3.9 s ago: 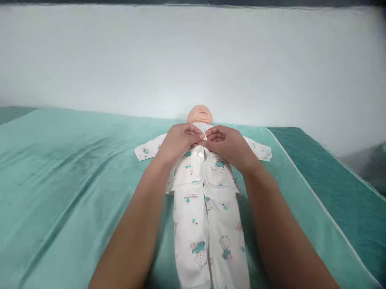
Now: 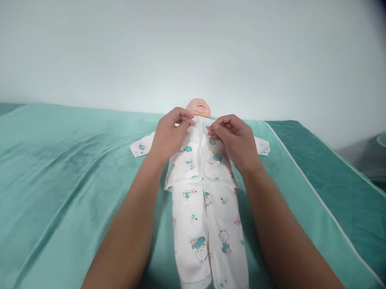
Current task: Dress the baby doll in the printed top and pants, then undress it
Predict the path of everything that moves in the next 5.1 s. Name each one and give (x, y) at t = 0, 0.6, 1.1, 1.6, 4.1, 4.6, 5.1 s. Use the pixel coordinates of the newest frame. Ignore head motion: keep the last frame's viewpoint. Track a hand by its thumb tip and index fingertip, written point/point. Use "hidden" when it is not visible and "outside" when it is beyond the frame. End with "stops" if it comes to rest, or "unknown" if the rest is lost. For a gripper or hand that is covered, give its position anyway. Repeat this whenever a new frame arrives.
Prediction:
crumpled cream baby garment: hidden hidden hidden hidden hidden outside (273, 258)
left hand: (189, 124)/(195, 120) (195, 128)/(203, 119) (154, 150)/(153, 134) (130, 147)/(127, 138) unknown
right hand: (215, 127)/(214, 128) (204, 130)/(198, 123) (240, 147)/(244, 135) (268, 153)/(266, 150) outside unknown

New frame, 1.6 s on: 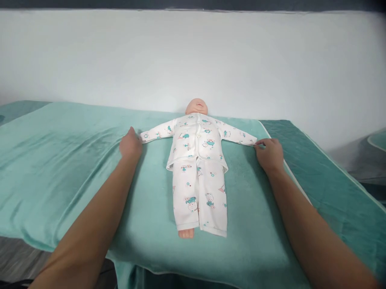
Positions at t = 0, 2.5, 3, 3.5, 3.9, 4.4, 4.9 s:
crumpled cream baby garment: hidden hidden (101, 239) (237, 205) (289, 192) stops
right hand: (254, 145)/(254, 143) outside/(216, 281) unknown

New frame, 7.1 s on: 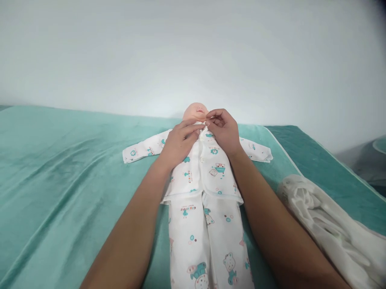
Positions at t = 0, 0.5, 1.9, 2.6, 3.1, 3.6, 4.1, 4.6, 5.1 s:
white printed baby top: (200, 164) (201, 165) (201, 164) (204, 163) (204, 168) (203, 168) (166, 168) (164, 176) (163, 170)
left hand: (199, 131)/(207, 128) (202, 142)/(204, 142) (202, 140)/(201, 146) (207, 150)/(207, 150) (202, 161)/(204, 164) (205, 158)/(199, 163) (164, 138)/(158, 145) (174, 136)/(175, 129) (157, 137)/(162, 132)
right hand: (206, 124)/(208, 119) (208, 138)/(203, 138) (207, 136)/(206, 140) (220, 126)/(218, 127) (207, 146)/(204, 151) (204, 150)/(200, 150) (238, 141)/(236, 143) (222, 134)/(213, 128) (229, 134)/(224, 130)

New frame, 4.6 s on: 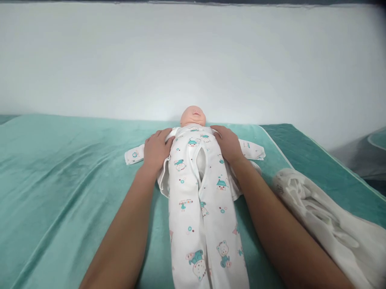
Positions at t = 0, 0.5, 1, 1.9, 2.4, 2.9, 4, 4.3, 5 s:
white printed baby top: (164, 175) (163, 169) (163, 175) (161, 171) (164, 166) (163, 167) (159, 169) (162, 176) (232, 161)
baby doll: (198, 168) (198, 168) (198, 168) (198, 170) (207, 170) (206, 170) (201, 167) (199, 166) (197, 170)
left hand: (173, 137)/(173, 132) (157, 139)/(161, 135) (169, 144)/(180, 133) (158, 140)/(159, 138) (152, 139)/(156, 138) (151, 141)/(155, 139) (145, 146)/(151, 141) (160, 145)/(169, 130) (220, 150)/(222, 145)
right hand: (217, 134)/(209, 129) (224, 134)/(220, 131) (203, 126)/(197, 126) (169, 143)/(172, 146) (178, 144)/(177, 140) (169, 145)/(169, 144) (199, 120)/(193, 119) (228, 141)/(221, 134) (234, 138)/(229, 136)

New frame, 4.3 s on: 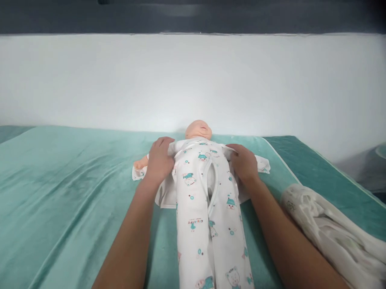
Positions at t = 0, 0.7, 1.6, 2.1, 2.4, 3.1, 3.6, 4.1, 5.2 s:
white printed baby top: (168, 189) (238, 174) (241, 181) (244, 185) stops
white printed baby pants: (209, 218) (209, 218) (209, 218) (199, 226) (198, 228) (204, 252) (206, 260) (209, 269) (206, 285)
baby doll: (205, 180) (204, 183) (192, 185) (194, 189) stops
left hand: (167, 159)/(176, 143) (226, 163)/(227, 157) (212, 154)/(216, 149) (193, 149)/(192, 144) (183, 157)/(178, 151) (187, 168)/(180, 167) (176, 221)/(172, 224) (190, 250)/(170, 203) outside/(181, 288)
right hand: (234, 155)/(227, 147) (239, 151)/(235, 148) unknown

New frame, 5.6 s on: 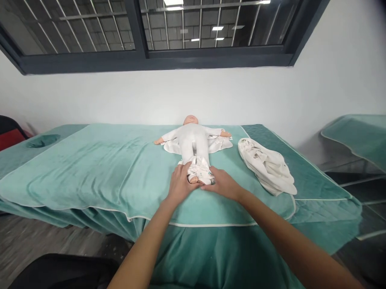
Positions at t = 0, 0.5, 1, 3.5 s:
white printed baby pants: (198, 171) (201, 196) (170, 181) (159, 190)
crumpled cream baby garment: (267, 165) (267, 165) (267, 165) (206, 147)
left hand: (201, 184)/(191, 163) (185, 195)/(191, 184) (153, 144)/(149, 145) (75, 269)/(54, 285)
right hand: (201, 186)/(208, 178) (210, 193)/(220, 194) (167, 144)/(183, 152) (185, 133)/(187, 133)

